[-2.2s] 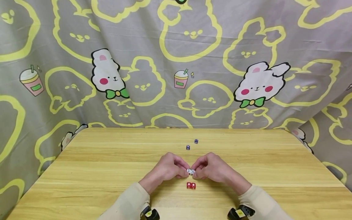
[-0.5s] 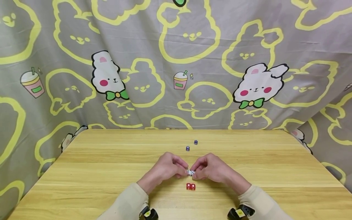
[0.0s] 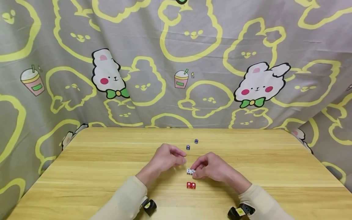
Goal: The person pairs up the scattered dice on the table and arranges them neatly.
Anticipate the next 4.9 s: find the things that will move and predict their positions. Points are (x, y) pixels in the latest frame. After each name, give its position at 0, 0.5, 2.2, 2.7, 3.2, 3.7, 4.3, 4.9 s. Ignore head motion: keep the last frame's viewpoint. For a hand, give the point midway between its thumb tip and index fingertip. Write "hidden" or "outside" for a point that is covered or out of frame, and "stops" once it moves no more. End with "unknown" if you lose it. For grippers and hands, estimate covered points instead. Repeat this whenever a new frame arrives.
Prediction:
blue die with white pips: (188, 147) (188, 147) (188, 147) (188, 147) (187, 149) (188, 153) (188, 156) (188, 157)
left hand: (186, 160) (186, 147) (189, 149) (188, 150) (188, 152) (188, 155) (189, 158) (188, 159)

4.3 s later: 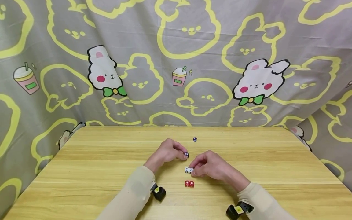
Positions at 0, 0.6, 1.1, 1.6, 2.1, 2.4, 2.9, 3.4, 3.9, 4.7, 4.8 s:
right hand: (191, 174) (190, 173) (190, 173) (190, 173) (190, 171) (192, 165) (195, 151) (198, 140) (198, 140) stops

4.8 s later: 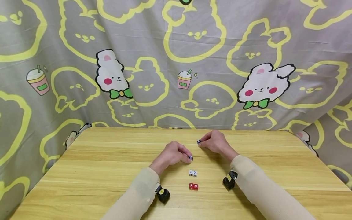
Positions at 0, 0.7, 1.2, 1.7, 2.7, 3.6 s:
blue die with white pips: (199, 142) (200, 141) (200, 144) (197, 152) (196, 159) (195, 158)
right hand: (200, 145) (201, 143) (200, 145) (198, 155) (198, 161) (196, 161)

